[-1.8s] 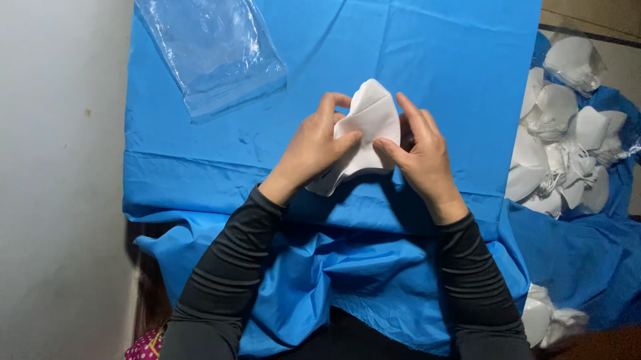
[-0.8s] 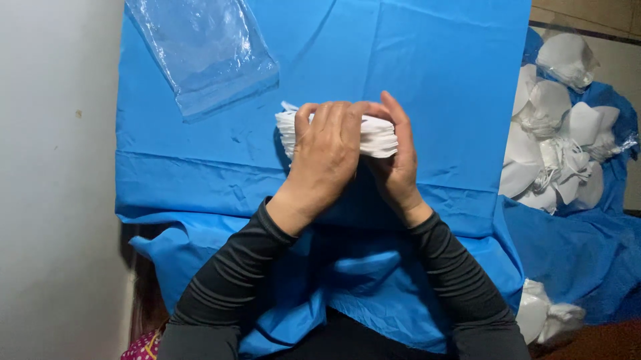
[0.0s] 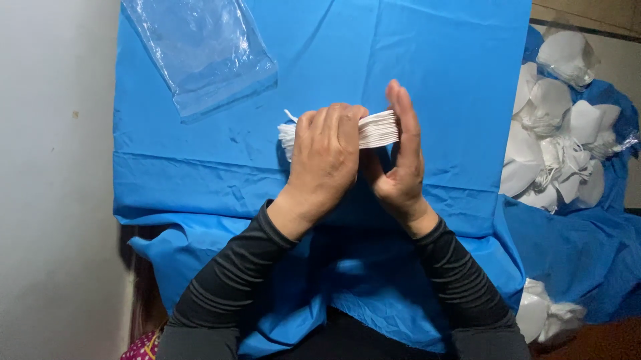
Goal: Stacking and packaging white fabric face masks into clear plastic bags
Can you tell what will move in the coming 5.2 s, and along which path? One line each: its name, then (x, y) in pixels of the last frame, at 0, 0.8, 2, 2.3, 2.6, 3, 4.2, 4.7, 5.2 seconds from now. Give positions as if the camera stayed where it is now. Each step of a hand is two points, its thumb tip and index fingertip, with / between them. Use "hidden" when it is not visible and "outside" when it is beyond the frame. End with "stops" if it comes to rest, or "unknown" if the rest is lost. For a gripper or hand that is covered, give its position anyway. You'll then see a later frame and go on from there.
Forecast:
stack of white face masks: (359, 131) (357, 129) (332, 132) (329, 131) (331, 134) (333, 123) (337, 100) (341, 53) (340, 68)
clear plastic bag: (203, 52) (203, 52) (302, 56) (305, 53) (322, 62) (327, 61) (343, 73) (334, 68) (335, 78)
left hand: (351, 123)/(362, 110) (310, 164)/(310, 120) (310, 95)/(308, 92) (312, 85)/(307, 85) (334, 115)/(329, 109) (322, 120)/(268, 61) (305, 109)/(300, 114) (307, 113)/(305, 115) (292, 112)/(286, 109)
right hand: (356, 144)/(404, 91) (379, 135)/(397, 89) (350, 137)/(364, 95) (346, 137)/(337, 120) (347, 135)/(347, 112) (357, 127)/(357, 112) (366, 109)/(340, 84) (352, 82)/(319, 39) (356, 110)/(349, 74)

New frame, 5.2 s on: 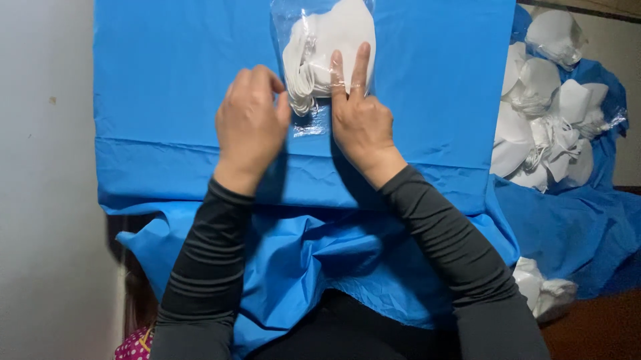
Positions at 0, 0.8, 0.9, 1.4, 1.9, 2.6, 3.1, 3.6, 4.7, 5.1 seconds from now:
stack of white face masks: (329, 50) (332, 49) (330, 49) (329, 67) (332, 65) (331, 67) (331, 64) (350, 65) (353, 87) (499, 148)
clear plastic bag: (324, 58) (328, 53) (327, 53) (322, 76) (323, 76) (322, 77) (322, 74) (341, 67) (343, 87) (487, 142)
left hand: (281, 95)/(275, 91) (319, 98)/(290, 37) (322, 104)/(287, 48) (309, 110)/(313, 97) (309, 112)/(321, 89) (298, 132)/(297, 106) (287, 104)/(292, 107) (324, 118)/(311, 119) (328, 126)/(327, 105) (348, 144)/(361, 110)
right hand: (347, 93)/(337, 55) (330, 96)/(340, 64) (330, 98)/(344, 63) (352, 151)/(355, 117) (343, 145)/(339, 111) (351, 157)/(341, 126) (358, 131)/(353, 132) (388, 106)/(385, 105) (402, 100)/(423, 60) (517, 171)/(554, 133)

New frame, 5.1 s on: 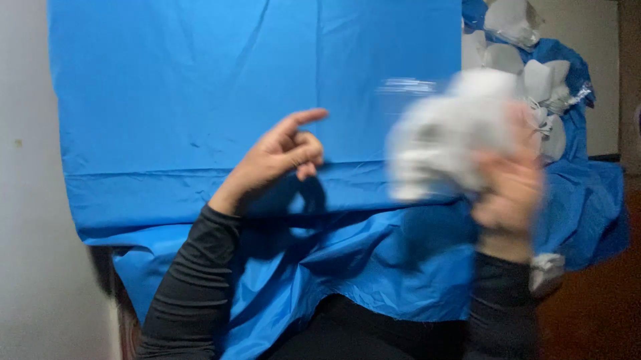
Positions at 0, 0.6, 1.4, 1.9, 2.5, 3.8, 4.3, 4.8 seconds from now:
stack of white face masks: (456, 135) (538, 253) stops
clear plastic bag: (449, 130) (537, 248) stops
stack of white face masks: (478, 116) (478, 116) (478, 116) (479, 109) (496, 103) (302, 125) (292, 132) (285, 135)
clear plastic bag: hidden (478, 113) (478, 113) (478, 113) (495, 103) (308, 122) (297, 113) (283, 93)
left hand: (316, 148)/(326, 113) (298, 129)/(303, 114) (286, 116)/(289, 101) (291, 120)/(295, 105) (293, 123)/(299, 112) (276, 100)/(281, 94) (234, 116)/(250, 99) (199, 113)/(216, 94)
right hand: (480, 154)/(507, 114) (555, 267)/(573, 249) (489, 133)/(500, 128) (490, 115)/(520, 127) (514, 120)/(526, 110) (333, 135)/(366, 62) (312, 158)/(319, 92) (311, 157)/(320, 94)

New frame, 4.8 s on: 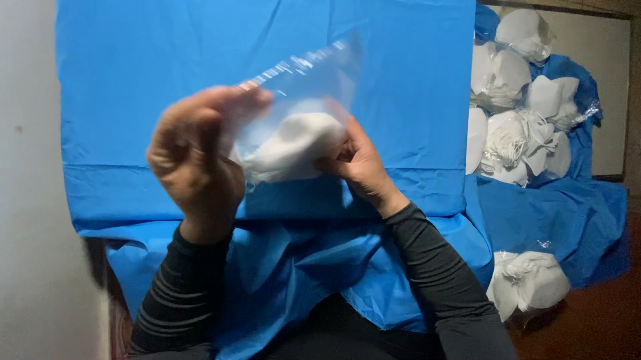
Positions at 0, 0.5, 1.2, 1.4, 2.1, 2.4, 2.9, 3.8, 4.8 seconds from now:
stack of white face masks: (295, 145) (368, 99) (409, 71) (408, 73) (420, 53) stops
clear plastic bag: (295, 100) (200, 89) (196, 73) (190, 70) (180, 70) (138, 71) (142, 75) stops
single white face mask: hidden hidden hidden (417, 63) (328, 102) (359, 76) (332, 98) (324, 105) (325, 105)
left hand: (208, 117)/(226, 98) (93, 46)/(109, 35) (227, 122)/(228, 75) (216, 121)/(228, 72) (266, 119)/(261, 92) (233, 106)/(221, 93) (281, 117)/(276, 86) (280, 109)/(268, 96) (275, 99)/(275, 98)
right hand: (317, 164)/(330, 100) (388, 116)/(394, 79) (429, 87)/(451, 59) (432, 88)/(451, 70) (360, 115)/(360, 101) (385, 94)/(391, 77) (361, 110)/(372, 76) (460, 68)/(472, 48) (463, 61)/(459, 65)

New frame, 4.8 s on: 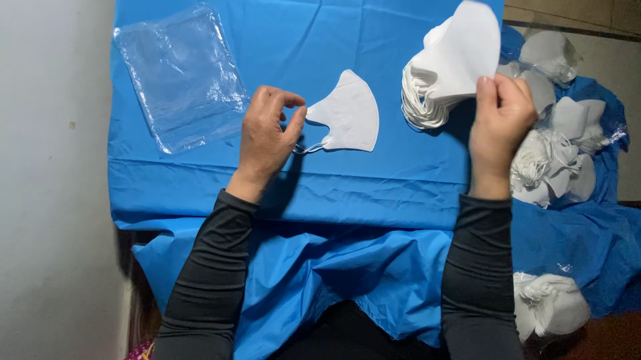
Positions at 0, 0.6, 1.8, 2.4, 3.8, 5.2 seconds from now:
single white face mask: (465, 55) (363, 92) (348, 115) (348, 114) hidden hidden
single white face mask: hidden hidden hidden (456, 63) (362, 100) (349, 115)
left hand: (301, 107)/(301, 107) (314, 118)/(303, 76) (304, 123)/(301, 103) (306, 115)/(303, 99) (325, 124)/(318, 85) (305, 116)/(300, 102)
right hand: (485, 79)/(480, 83) (391, 127)/(410, 82) (420, 111)/(421, 87) (470, 90)/(490, 70) (384, 122)/(382, 98) (481, 84)/(493, 68)

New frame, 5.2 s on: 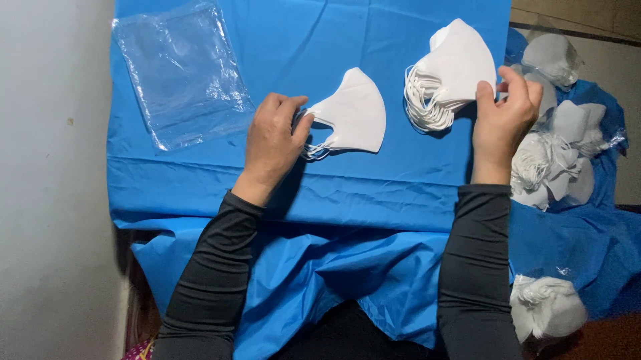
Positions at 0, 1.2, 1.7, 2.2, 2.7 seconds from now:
left hand: (309, 114)/(304, 99) (308, 116)/(306, 99) (308, 115)/(305, 99) (309, 116)/(307, 100) (319, 114)/(317, 96)
right hand: (487, 85)/(499, 69) (472, 91)/(502, 54) (474, 89)/(496, 56) (472, 91)/(481, 79) (474, 87)/(481, 85)

